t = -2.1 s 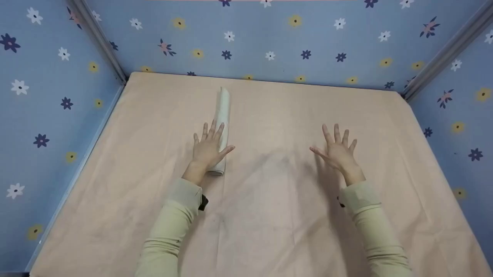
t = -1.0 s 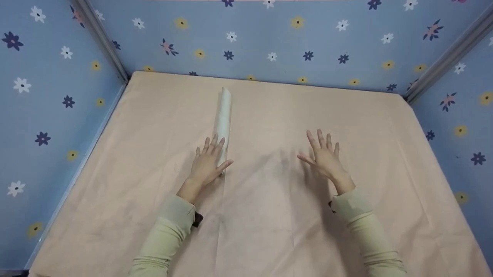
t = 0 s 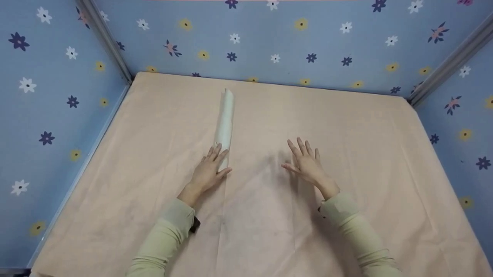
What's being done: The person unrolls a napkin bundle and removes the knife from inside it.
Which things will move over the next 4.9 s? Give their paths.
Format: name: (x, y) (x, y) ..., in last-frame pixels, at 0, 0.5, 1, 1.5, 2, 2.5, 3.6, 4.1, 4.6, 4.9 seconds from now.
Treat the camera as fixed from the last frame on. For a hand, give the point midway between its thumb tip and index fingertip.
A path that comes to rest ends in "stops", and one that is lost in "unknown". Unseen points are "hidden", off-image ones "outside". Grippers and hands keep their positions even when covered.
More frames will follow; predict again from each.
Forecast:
left hand: (224, 155) (222, 156) (219, 156) (215, 152) (210, 152) (206, 150) (200, 152) (203, 154) (201, 155) (197, 153)

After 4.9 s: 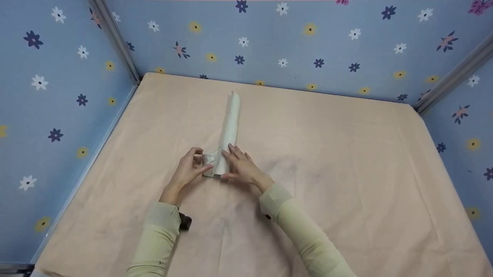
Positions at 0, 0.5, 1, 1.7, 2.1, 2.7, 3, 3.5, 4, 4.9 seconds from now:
left hand: (203, 155) (196, 155) (189, 158) (193, 156) (197, 159) (203, 160) stops

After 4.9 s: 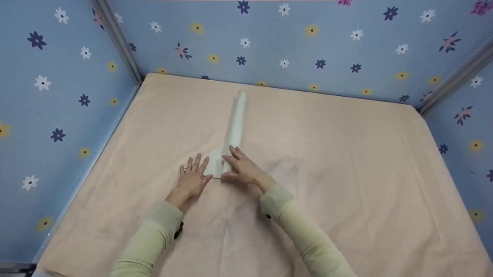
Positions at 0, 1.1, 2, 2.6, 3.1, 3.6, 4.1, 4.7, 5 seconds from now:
right hand: (218, 162) (225, 162) (231, 163) (236, 165) (237, 165) (231, 159) (225, 154) unknown

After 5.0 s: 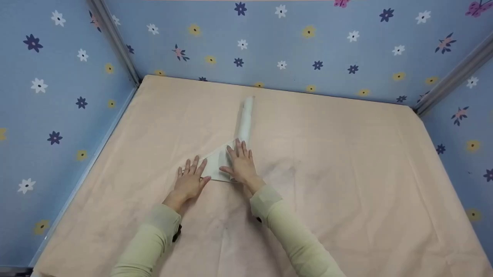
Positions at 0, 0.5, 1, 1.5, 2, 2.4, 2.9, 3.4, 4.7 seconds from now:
pale green cloth napkin: (234, 146) (235, 146) (236, 147) (237, 147) (238, 148) (239, 149) (240, 150) stops

